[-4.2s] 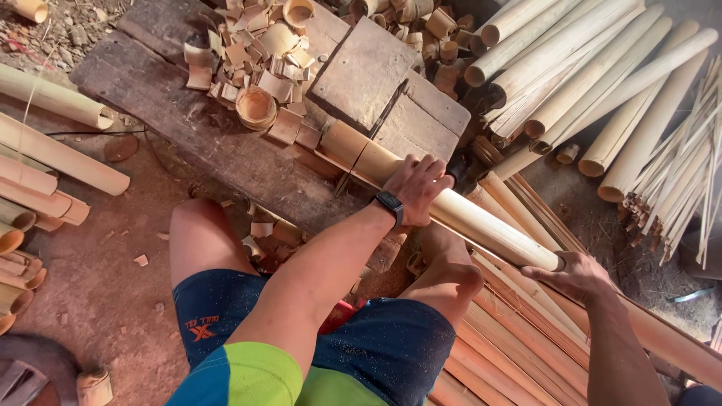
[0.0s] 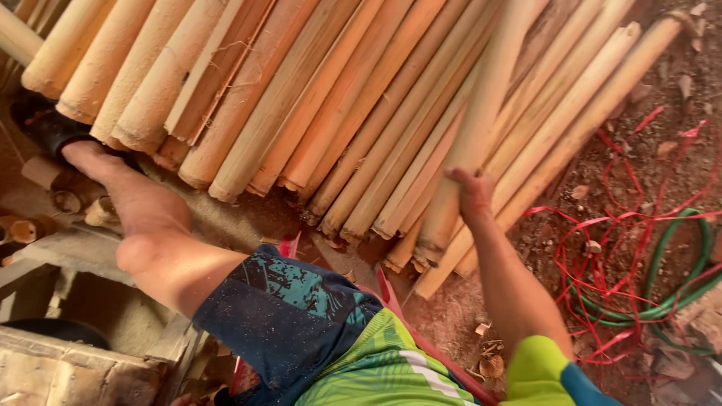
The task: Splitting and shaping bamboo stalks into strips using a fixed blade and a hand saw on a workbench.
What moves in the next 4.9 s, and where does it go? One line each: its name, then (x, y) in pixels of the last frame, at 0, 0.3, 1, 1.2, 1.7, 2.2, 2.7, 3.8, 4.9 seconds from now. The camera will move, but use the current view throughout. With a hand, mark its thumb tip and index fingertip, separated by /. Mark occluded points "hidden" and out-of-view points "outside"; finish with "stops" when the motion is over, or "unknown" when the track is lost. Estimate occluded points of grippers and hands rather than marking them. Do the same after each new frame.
thin bamboo measuring stick: hidden (490, 110) (385, 217) (417, 216) (477, 230) (504, 256) (478, 161) (247, 239) (61, 259)
long pale bamboo tube: (476, 124) (504, 131) (468, 142) (468, 142) (468, 142) (455, 116) (237, 283) (245, 288) (68, 300)
right hand: (450, 172)/(452, 171) (452, 199)/(472, 199) (334, 216)/(341, 195) (335, 218)/(342, 195) (377, 245)/(381, 225) (425, 285)/(425, 249) (511, 180)/(516, 156) (296, 225)/(277, 185) (159, 245)/(98, 225)

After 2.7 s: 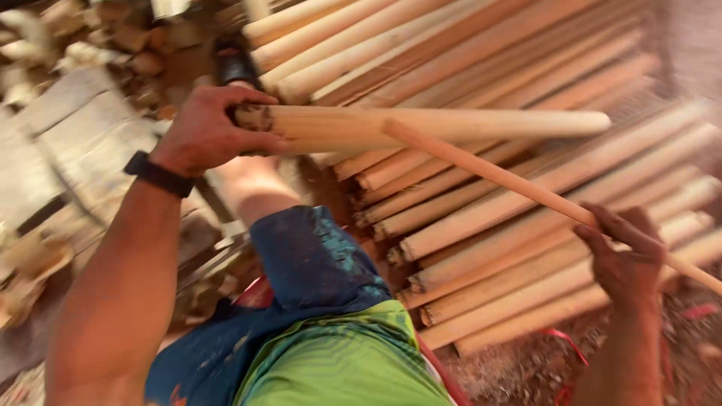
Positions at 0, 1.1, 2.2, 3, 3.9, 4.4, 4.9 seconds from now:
thin bamboo measuring stick: (553, 201) (347, 165) (244, 96) (230, 104) (246, 79) (240, 98) (234, 115)
long pale bamboo tube: (423, 126) (383, 160) (234, 121) (229, 131) (247, 102) (308, 125) (240, 132)
left hand: (286, 150)/(273, 112) (150, 184)/(143, 173) (212, 187)/(155, 171) (216, 184)/(163, 160) (214, 167)/(178, 145) (42, 282)/(7, 296) outside
right hand: (573, 227)/(587, 209) (383, 179)/(394, 139) (290, 132)/(264, 95) (310, 116)/(304, 73) (302, 116)/(300, 67) (366, 121)/(336, 67) (325, 158)/(298, 117)

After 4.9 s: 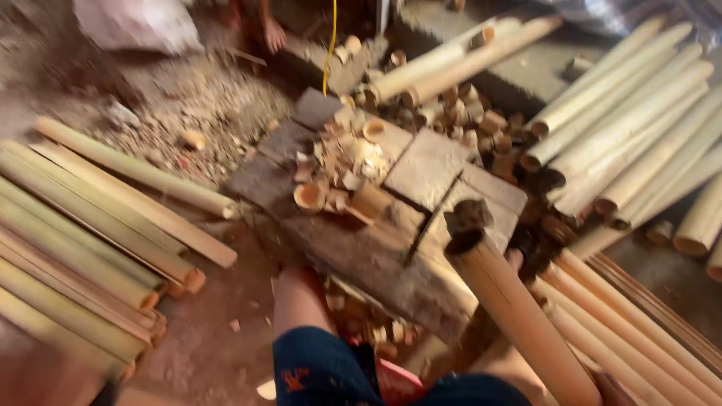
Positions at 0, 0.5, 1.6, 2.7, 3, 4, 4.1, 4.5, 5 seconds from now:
thin bamboo measuring stick: (536, 316) (554, 384) (561, 381) (505, 343) (506, 338) (598, 361) (594, 357) (605, 347) (609, 343)
long pale bamboo tube: (536, 333) (540, 405) (560, 380) (505, 343) (506, 348) (587, 369) (584, 367) (587, 356) (591, 350)
short dark bamboo node offcut: (470, 214) (429, 258) hidden hidden hidden hidden hidden hidden hidden
left hand: (202, 207)/(213, 178) (447, 260)/(442, 250) (456, 289)/(438, 280) (466, 284)/(481, 241) (463, 273)/(465, 262) (475, 324)/(489, 287) (476, 324)/(492, 285) (479, 310)/(482, 271) (493, 322)/(485, 275)
right hand: outside/(575, 380) outside/(575, 403) (622, 405)/(630, 396) outside outside/(568, 400) (570, 393)/(581, 352) (571, 396)/(582, 353) (570, 385)/(606, 354) (583, 383)/(629, 354)

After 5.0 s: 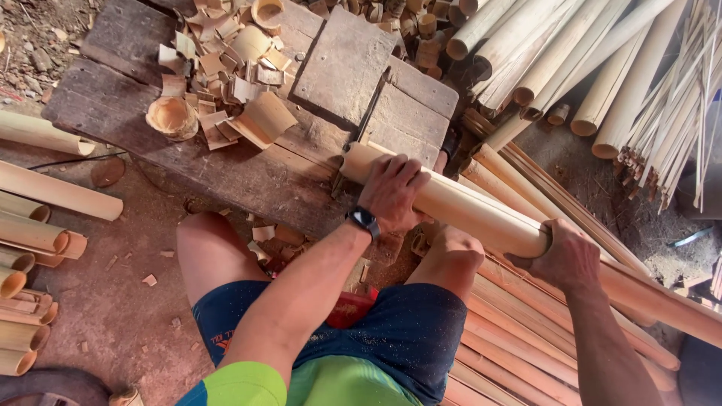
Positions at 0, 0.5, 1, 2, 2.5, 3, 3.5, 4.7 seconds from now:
thin bamboo measuring stick: (536, 229) (545, 221) (549, 212) (539, 217) (537, 234) (534, 255) (470, 168) (546, 205)
long pale bamboo tube: (519, 237) (522, 227) (526, 220) (518, 226) (509, 264) (530, 303) (534, 203) (544, 187)
left hand: (430, 221)/(424, 174) (437, 214)/(435, 166) (432, 204)/(429, 160) (431, 210)/(435, 169) (413, 225)/(424, 195) (349, 316)/(343, 287) (448, 336)/(442, 312) (478, 245)/(494, 251)
right hand: (504, 261)/(545, 230) (511, 252)/(539, 231) (508, 247)/(539, 224) (515, 219)/(530, 225) (520, 234)/(523, 257) (561, 257)/(588, 278) (497, 285)/(487, 281) (473, 302)/(481, 315)

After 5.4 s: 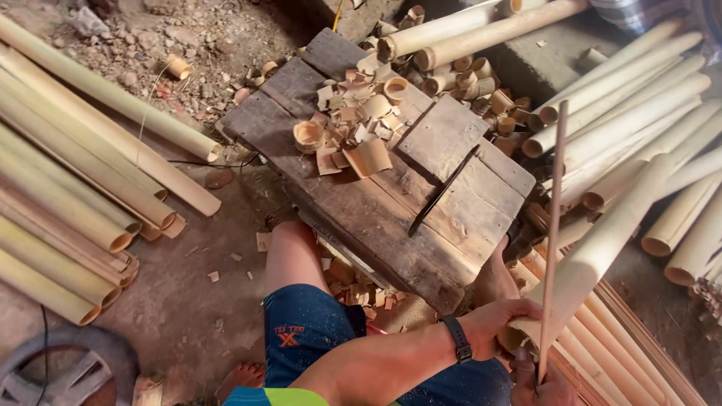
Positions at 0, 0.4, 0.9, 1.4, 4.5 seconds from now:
thin bamboo measuring stick: (553, 242) (539, 256) (533, 249) (522, 252) (547, 320)
long pale bamboo tube: (592, 254) (603, 259) (607, 256) (611, 251) hidden
left hand: (538, 309)/(545, 323) (535, 309)/(544, 322) (530, 304)/(540, 320) (534, 302)/(539, 317) (239, 197)/(214, 182)
right hand: (521, 352)/(521, 362) (517, 349)/(521, 344) (512, 344)/(516, 342) (512, 350)/(522, 339) (509, 391)/outside

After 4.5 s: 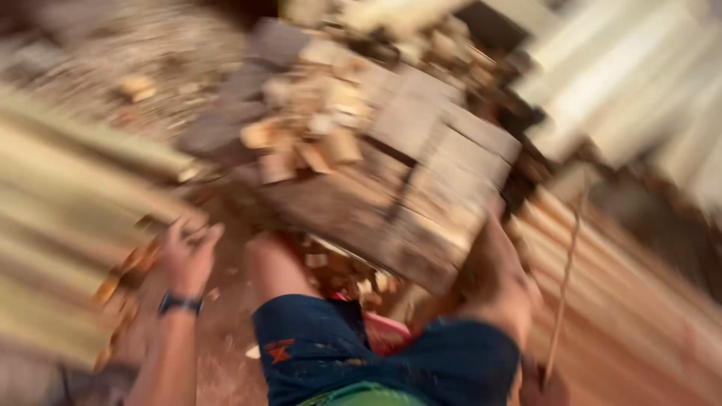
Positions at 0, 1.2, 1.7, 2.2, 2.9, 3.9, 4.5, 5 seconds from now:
thin bamboo measuring stick: (564, 288) outside outside outside outside outside outside (558, 368)
tan bamboo stalk: hidden (683, 386) outside outside outside stops
orange-tan bamboo stalk: hidden outside outside outside (673, 401) outside stops
thick bamboo stalk with node end: hidden hidden outside outside outside (670, 363) (672, 339) outside
left hand: (214, 229)/(187, 216) (546, 279)/(524, 246) (539, 385)/(521, 364) (543, 314)/(535, 282) (531, 303)/(514, 293) (521, 291)/(497, 262) (591, 270)/(585, 248) (683, 277)/(688, 249)
right hand: (532, 368)/(530, 383) outside outside outside outside (550, 405)/(525, 398) outside/(474, 401) (552, 369)/(522, 358)

